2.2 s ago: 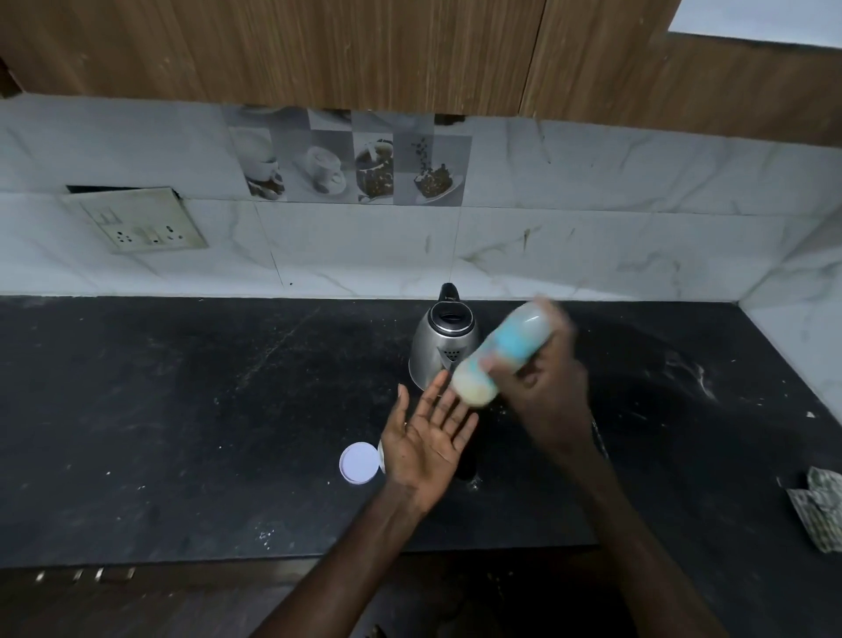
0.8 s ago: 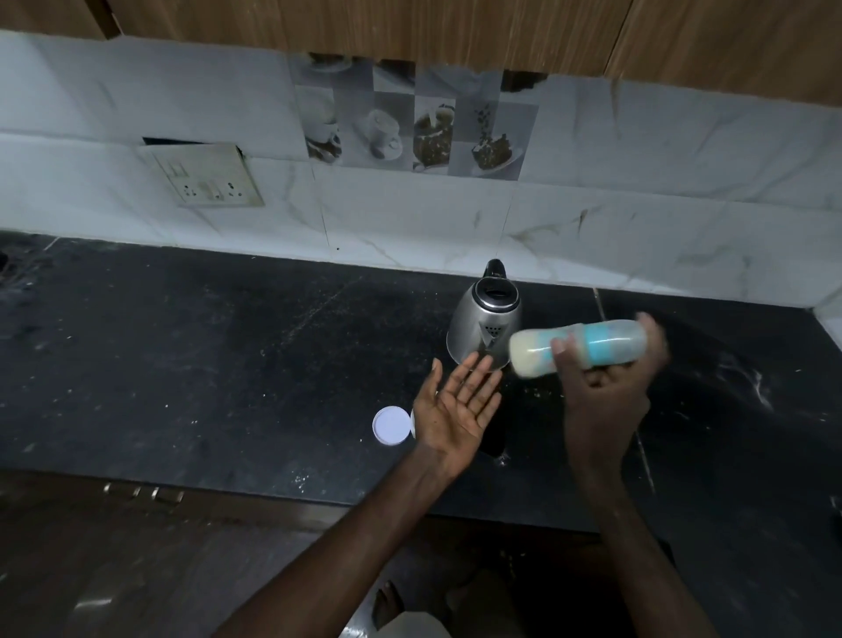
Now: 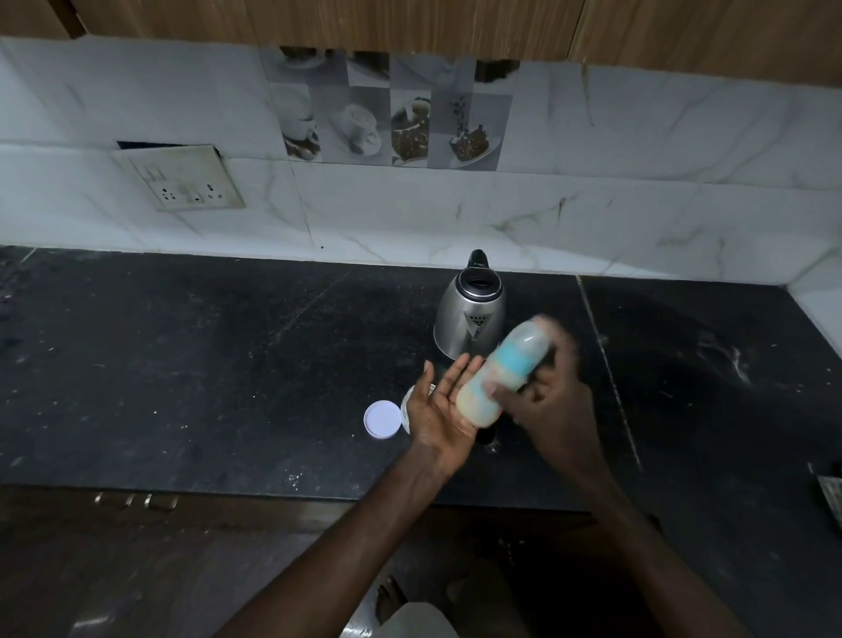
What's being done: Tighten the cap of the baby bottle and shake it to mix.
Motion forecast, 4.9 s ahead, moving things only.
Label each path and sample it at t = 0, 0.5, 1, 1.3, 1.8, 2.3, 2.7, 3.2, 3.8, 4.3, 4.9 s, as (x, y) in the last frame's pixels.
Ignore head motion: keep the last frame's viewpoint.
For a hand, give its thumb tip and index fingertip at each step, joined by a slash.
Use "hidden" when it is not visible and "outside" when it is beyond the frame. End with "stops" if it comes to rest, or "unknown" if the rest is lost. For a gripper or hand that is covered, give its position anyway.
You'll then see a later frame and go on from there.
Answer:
baby bottle with blue collar: (504, 372) (490, 385) (537, 341) (502, 368) (488, 387) (568, 351) (484, 386) (592, 317) (486, 388) (491, 382) (506, 364)
left hand: (439, 363)/(473, 365) (450, 363)/(482, 366) (446, 361)/(479, 363) (445, 358)/(478, 359) (454, 358)/(484, 359) (437, 360)/(470, 358) (450, 360)/(481, 360) (443, 356)/(477, 354) (452, 364)/(481, 364) (455, 356)/(485, 358) (452, 354)/(481, 355)
right hand: (494, 378)/(551, 315) (471, 400)/(524, 335) (513, 353)/(583, 294) (490, 373)/(546, 311) (476, 403)/(514, 330) (531, 352)/(608, 314) (466, 401)/(505, 329) (560, 319)/(643, 293) (475, 396)/(516, 337) (483, 398)/(519, 332) (498, 372)/(551, 310)

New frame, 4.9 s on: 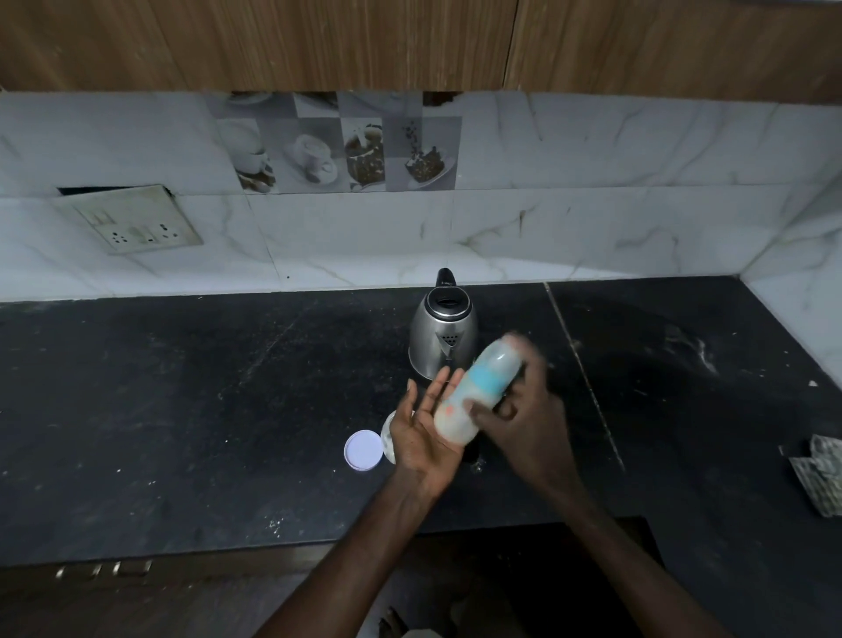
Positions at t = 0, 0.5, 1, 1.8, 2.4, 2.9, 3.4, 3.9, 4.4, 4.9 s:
baby bottle with blue collar: (478, 391) (457, 412) (527, 337) (460, 415) (564, 329) (483, 416) (472, 416) (541, 370) (483, 422) (482, 407)
left hand: (425, 381)/(455, 379) (421, 385)/(450, 382) (407, 379)/(440, 372) (426, 396)/(458, 392) (424, 399)/(454, 394) (436, 394)/(468, 390) (435, 391)/(469, 386) (421, 393)/(455, 388) (444, 392)/(476, 385) (433, 397)/(464, 395)
right hand: (470, 399)/(517, 332) (446, 428)/(484, 357) (496, 352)/(565, 298) (484, 439)/(480, 357) (536, 332)/(613, 292) (462, 429)/(507, 355) (455, 430)/(500, 355) (495, 386)/(569, 337) (454, 437)/(516, 356) (468, 413)/(517, 343)

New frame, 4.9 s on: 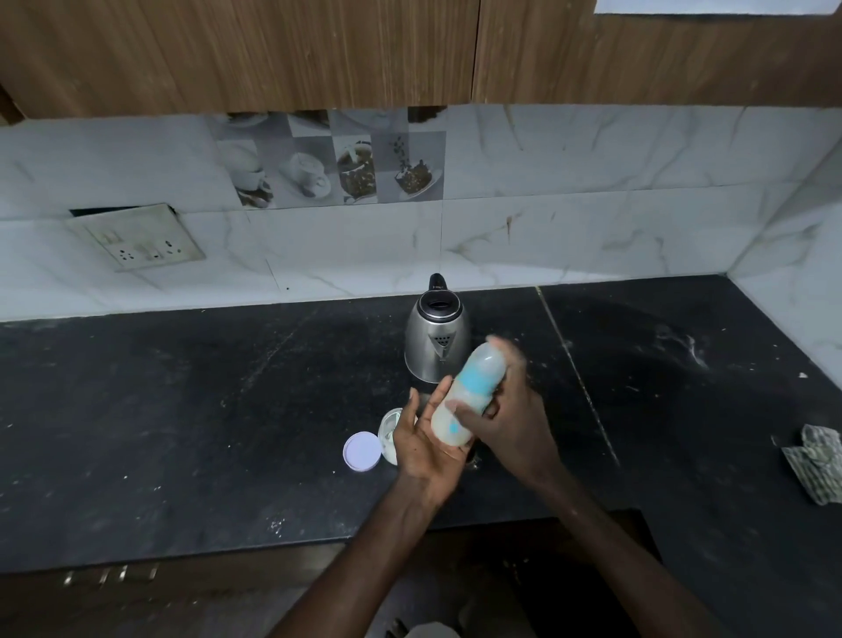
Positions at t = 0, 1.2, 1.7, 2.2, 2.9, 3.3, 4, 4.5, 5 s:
baby bottle with blue collar: (468, 393) (504, 379) (458, 405) (507, 374) (482, 373) (507, 380) (512, 346) (459, 408) (446, 434)
left hand: (425, 389)/(455, 388) (414, 386)/(449, 383) (415, 380)/(455, 377) (405, 381)/(444, 377) (411, 391)/(449, 387) (408, 392)/(445, 389) (413, 398)/(449, 396) (400, 400)/(435, 397) (412, 408)/(443, 401)
right hand: (456, 400)/(500, 332) (487, 376)/(548, 339) (445, 422)/(470, 342) (481, 377)/(548, 331) (468, 379)/(513, 315) (481, 385)/(548, 338) (507, 339)/(554, 301) (446, 410)/(481, 351) (435, 439)/(471, 378)

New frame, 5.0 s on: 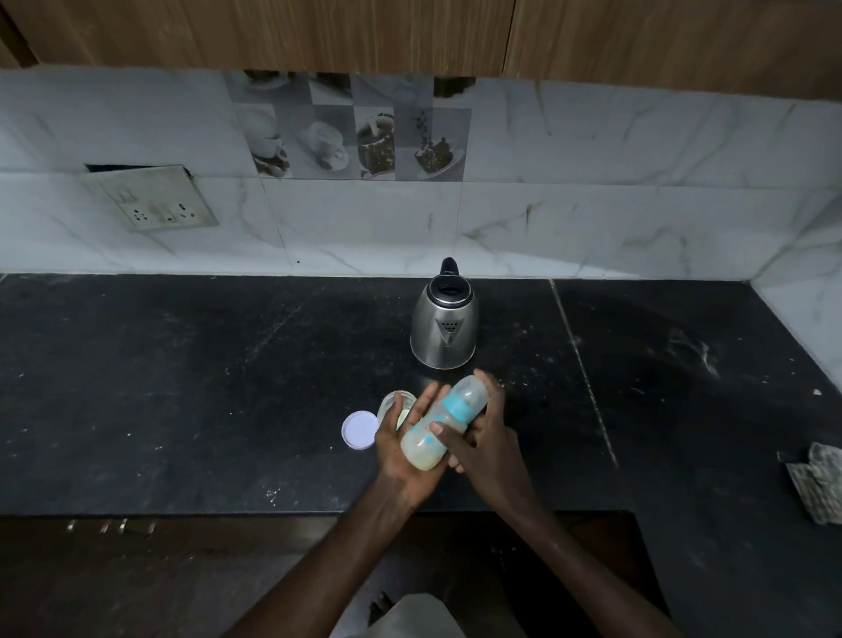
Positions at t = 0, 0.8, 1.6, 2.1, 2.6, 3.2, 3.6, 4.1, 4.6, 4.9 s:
baby bottle with blue collar: (443, 422) (454, 407) (534, 357) (455, 399) (465, 389) (454, 393) (493, 346) (487, 380) (455, 402) (534, 336)
left hand: (411, 393)/(443, 389) (418, 384)/(451, 388) (413, 377)/(447, 377) (427, 380)/(464, 387) (419, 367)/(456, 364) (422, 372)/(464, 384) (414, 373)/(453, 373) (411, 374)/(447, 372) (422, 375)/(457, 376) (408, 372)/(444, 370)
right hand: (432, 426)/(474, 368) (439, 418)/(477, 353) (515, 360)/(582, 320) (442, 407)/(478, 340) (455, 390)/(507, 344) (443, 405)/(480, 338) (474, 362)/(539, 298) (473, 379)/(528, 331) (437, 417)/(476, 347) (503, 331)/(578, 304)

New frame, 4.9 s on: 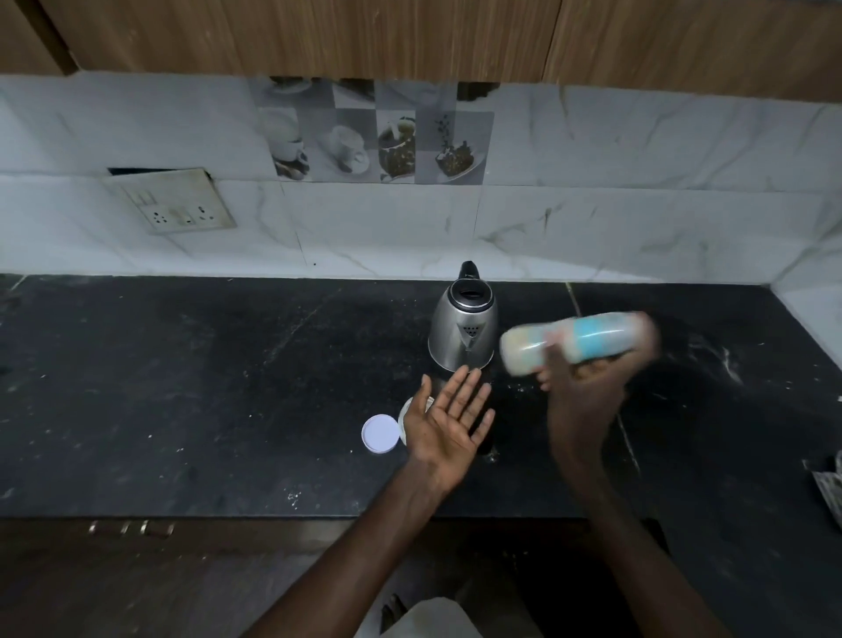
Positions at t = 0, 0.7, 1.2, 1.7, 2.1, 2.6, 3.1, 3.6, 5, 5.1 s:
baby bottle with blue collar: (571, 343) (478, 401) (532, 355) (478, 393) (552, 349) (471, 400) (491, 388) (487, 391) (503, 401) (580, 356)
left hand: (437, 377)/(472, 375) (439, 375)/(478, 376) (439, 370)/(475, 369) (435, 376)/(471, 375) (418, 376)/(454, 372) (424, 376)/(462, 374) (420, 376)/(457, 376) (424, 389)/(463, 388) (452, 380)/(489, 383) (453, 376)/(487, 377)
right hand: (540, 338)/(617, 311) (465, 403)/(501, 351) (517, 347)/(569, 315) (463, 405)/(498, 330) (528, 349)/(587, 318) (458, 409)/(487, 345) (475, 397)/(530, 346) (473, 405)/(520, 336) (500, 400)/(549, 345) (559, 356)/(628, 325)

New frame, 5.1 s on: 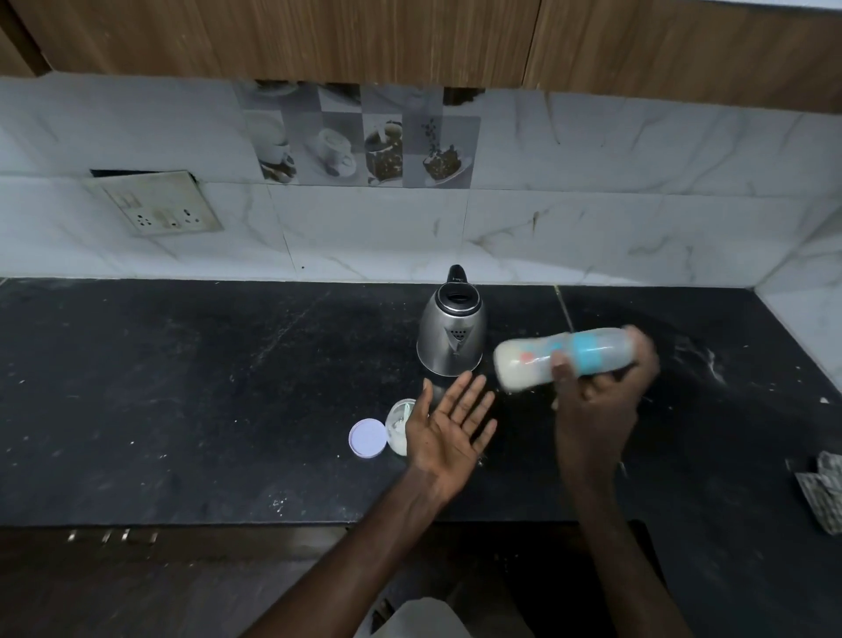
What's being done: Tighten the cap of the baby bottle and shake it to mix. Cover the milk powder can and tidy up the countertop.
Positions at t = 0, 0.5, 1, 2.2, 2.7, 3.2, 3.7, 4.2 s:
baby bottle with blue collar: (563, 359) (511, 383) (491, 399) (471, 425) stops
round lavender lid: (367, 438) (367, 438) (367, 438) (374, 427) (418, 389) (406, 412) stops
small milk powder can: (401, 426) (401, 426) (401, 426) (401, 426) (427, 399) (407, 423) stops
left hand: (438, 379)/(473, 380) (427, 376)/(464, 376) (413, 381)/(451, 381) (388, 443)/(373, 405) (436, 406)/(407, 382) (435, 443)/(374, 400) (429, 434)/(396, 409) (424, 436)/(392, 409)
right hand: (541, 360)/(609, 328) (500, 388)/(554, 343) (482, 400)/(530, 353) (465, 446)/(500, 390) (409, 406)/(406, 365) (418, 433)/(396, 395) (401, 431)/(387, 393) (398, 429)/(397, 389)

